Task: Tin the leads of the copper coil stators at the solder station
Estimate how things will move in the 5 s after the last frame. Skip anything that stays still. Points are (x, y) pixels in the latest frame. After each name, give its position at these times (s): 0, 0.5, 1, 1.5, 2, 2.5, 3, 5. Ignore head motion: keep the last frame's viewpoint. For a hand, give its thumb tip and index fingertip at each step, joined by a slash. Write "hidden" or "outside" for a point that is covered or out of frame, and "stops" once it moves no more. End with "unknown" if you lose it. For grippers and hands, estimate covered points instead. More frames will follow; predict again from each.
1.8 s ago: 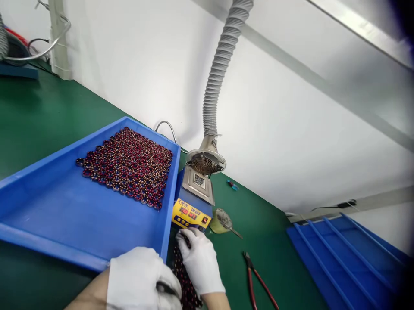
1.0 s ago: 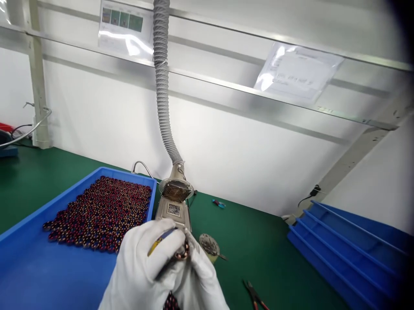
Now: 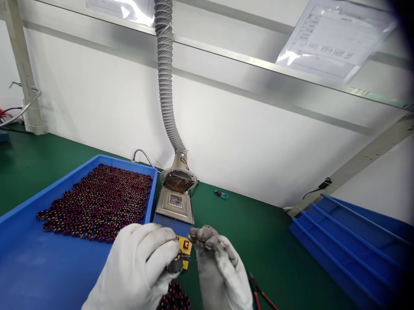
copper coil stator: (174, 263) (174, 251) (174, 251) (173, 249) (171, 251) (171, 253) (171, 256) (170, 260)
small dark scraper tool: (156, 259) (152, 257) (142, 252) (136, 256) (122, 244) (150, 257) (136, 247) (135, 242)
left hand: (168, 251)/(179, 248) (167, 255)/(179, 244) (165, 260)/(172, 253) (164, 252)/(168, 254) (151, 235)/(158, 234) (169, 261)/(177, 246) (159, 261)/(168, 254) (164, 245)/(165, 233)
right hand: (215, 247)/(210, 242) (182, 234)/(179, 233) (174, 239)/(173, 236) (171, 238)/(171, 239) (176, 242)/(172, 238) (179, 247)/(175, 239) (177, 252)/(173, 236) (168, 276)/(170, 293)

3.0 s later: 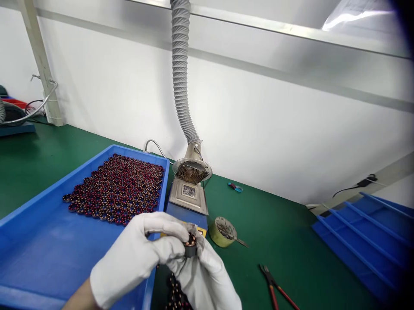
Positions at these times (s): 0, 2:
left hand: (178, 250)/(188, 243) (184, 235)/(184, 223)
right hand: (195, 242)/(190, 226) (185, 263)/(188, 279)

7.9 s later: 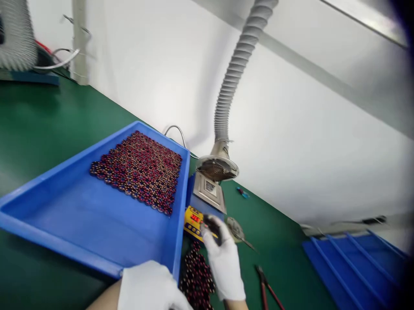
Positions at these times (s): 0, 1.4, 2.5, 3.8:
copper coil stator: (210, 226) (284, 263) (267, 255) (234, 242)
small dark scraper tool: hidden hidden (243, 251) (221, 224)
left hand: outside (268, 256)/(291, 256) (258, 260)/(286, 253) (244, 228)/(253, 231)
right hand: (200, 228)/(201, 218) (336, 265)/(321, 262) (282, 257)/(275, 243) (241, 235)/(231, 229)

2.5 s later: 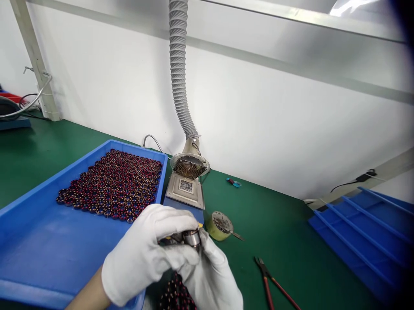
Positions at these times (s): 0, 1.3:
copper coil stator: (191, 239) (183, 236)
small dark scraper tool: (168, 240) (137, 219)
left hand: (187, 246)/(203, 231) (166, 217)/(171, 217)
right hand: (203, 236)/(199, 225) (187, 227)/(182, 223)

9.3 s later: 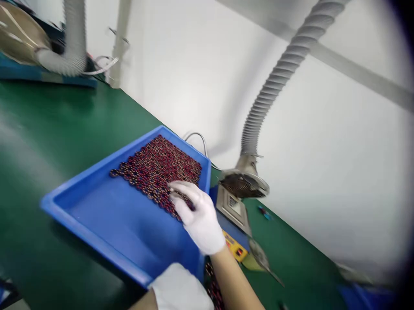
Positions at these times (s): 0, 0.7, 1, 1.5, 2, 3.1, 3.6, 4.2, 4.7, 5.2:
copper coil stator: hidden (219, 278) (334, 301) outside (330, 298) (315, 295) (326, 303) (317, 296) (311, 291) (305, 287)
small dark scraper tool: hidden (199, 305) outside (307, 305) (294, 274) (287, 279) (300, 291) (285, 275) (288, 285) (301, 280)
left hand: outside (214, 308)/outside outside/(352, 308) outside (307, 282)/(324, 277) (309, 286)/(334, 302) outside/(353, 309) (309, 290)/(335, 302) (297, 297)/(338, 290) (289, 279)/(311, 278)
right hand: (175, 195)/(168, 188) (219, 278)/(216, 278) (318, 302)/(325, 278) outside unknown

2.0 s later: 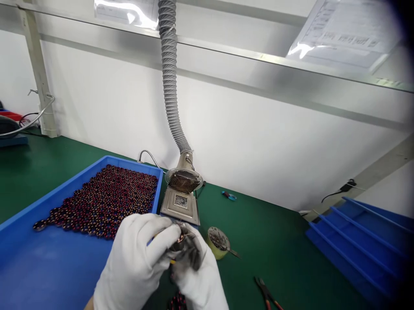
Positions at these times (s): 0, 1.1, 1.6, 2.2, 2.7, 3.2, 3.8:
copper coil stator: (179, 244) (175, 248) (175, 250) (174, 248) (173, 246) (173, 246) (175, 253)
small dark scraper tool: (154, 239) (144, 245) (153, 250) (144, 243) (154, 250) (158, 241) (141, 245)
left hand: (165, 240)/(177, 230) (165, 242)/(174, 245) (181, 267)/(185, 243) (167, 246)/(174, 244) (168, 258)/(180, 235) (153, 245)/(161, 235) (162, 250)/(170, 242)

